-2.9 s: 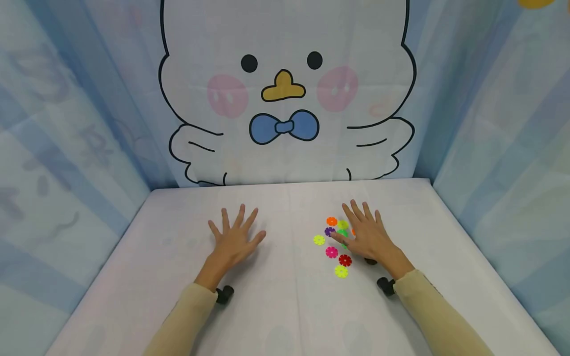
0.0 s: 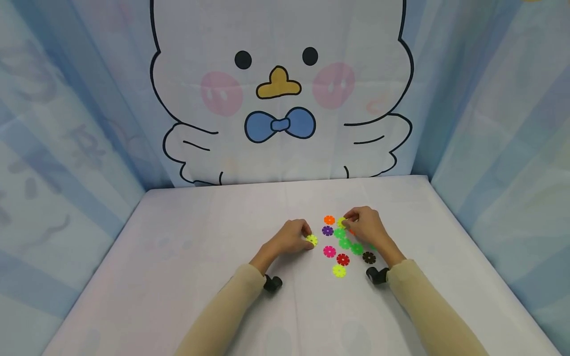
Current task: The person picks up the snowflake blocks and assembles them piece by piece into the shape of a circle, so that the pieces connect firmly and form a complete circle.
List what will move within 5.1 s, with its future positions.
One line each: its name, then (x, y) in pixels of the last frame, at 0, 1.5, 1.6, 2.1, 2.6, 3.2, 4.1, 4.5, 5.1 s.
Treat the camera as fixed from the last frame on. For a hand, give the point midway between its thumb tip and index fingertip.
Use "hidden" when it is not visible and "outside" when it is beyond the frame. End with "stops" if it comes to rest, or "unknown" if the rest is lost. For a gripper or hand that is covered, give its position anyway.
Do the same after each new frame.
yellow snowflake block: (312, 240) (289, 235) (290, 235) (289, 235) (288, 235) (290, 235) (290, 236) (291, 237) (292, 232)
yellow snowflake block: (342, 222) (299, 234) stops
left hand: (313, 239) (290, 239) (291, 239) (290, 238) (290, 237) (290, 238) (291, 237) (292, 238) (296, 234)
right hand: (344, 220) (303, 232) (303, 233) (303, 233) (301, 234) (303, 235) (302, 236) (302, 237) (304, 232)

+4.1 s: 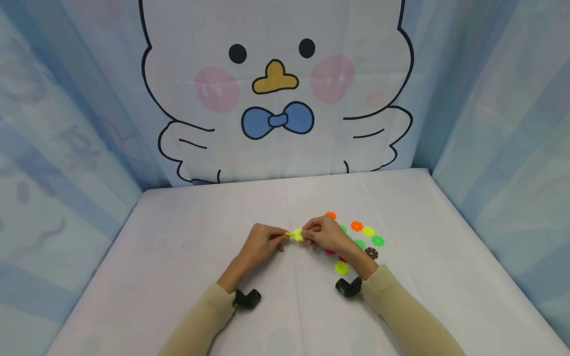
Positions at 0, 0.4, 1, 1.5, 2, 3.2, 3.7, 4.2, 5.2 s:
orange snowflake block: (330, 216) (330, 216) (330, 216) (330, 216) hidden (330, 216) (335, 216) (327, 218) (304, 231)
right hand: (303, 234) (302, 235) (304, 230) (303, 233) (320, 220) (332, 215) (337, 215) (331, 217) (308, 231)

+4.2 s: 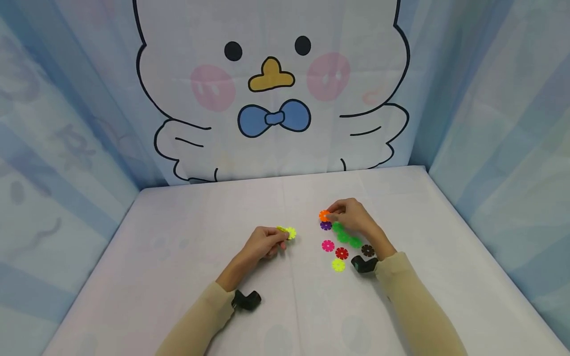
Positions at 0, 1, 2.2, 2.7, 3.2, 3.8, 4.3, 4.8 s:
orange snowflake block: (324, 216) (301, 229) stops
right hand: (328, 215) (305, 229) (302, 232) (301, 234) (300, 231) (325, 219) (328, 224) (328, 224)

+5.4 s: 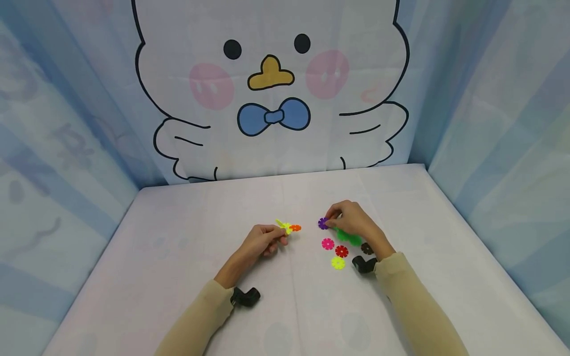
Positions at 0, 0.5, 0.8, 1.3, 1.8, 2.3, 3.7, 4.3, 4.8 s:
yellow snowflake block: (281, 223) (280, 223) (280, 223) (281, 223) (281, 223) (281, 224) (285, 220) (287, 211) (285, 212)
purple snowflake block: (323, 223) (314, 225) (309, 227) (305, 229) (306, 228) (305, 230) (301, 236) (295, 234) (294, 236)
right hand: (327, 222) (320, 223) (315, 226) (311, 228) (309, 227) (308, 227) (305, 232) (302, 233) (306, 228)

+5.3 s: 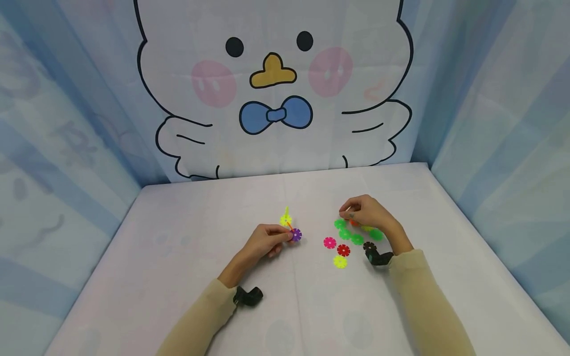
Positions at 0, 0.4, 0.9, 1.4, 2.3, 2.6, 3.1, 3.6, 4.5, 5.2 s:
orange snowflake block: (354, 222) (355, 220) (354, 220) (354, 219) (328, 219) (316, 228) (306, 234) (305, 235) (302, 232) (301, 231)
right hand: (342, 215) (357, 217) (357, 220) (356, 218) (332, 221) (320, 228) (309, 235) (308, 236) stops

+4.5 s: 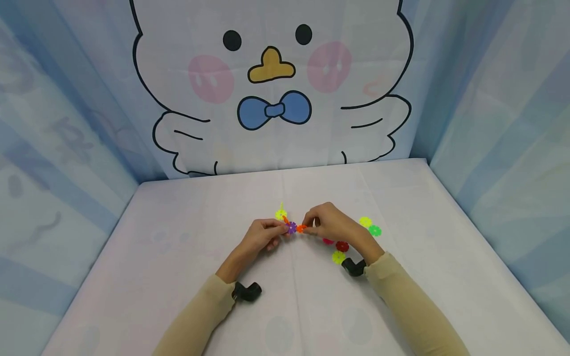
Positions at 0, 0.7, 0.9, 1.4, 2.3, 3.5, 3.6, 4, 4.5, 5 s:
right hand: (304, 232) (303, 232) (303, 232) (301, 231) (299, 230) (320, 231) (326, 234) (330, 239) (330, 235) (325, 230)

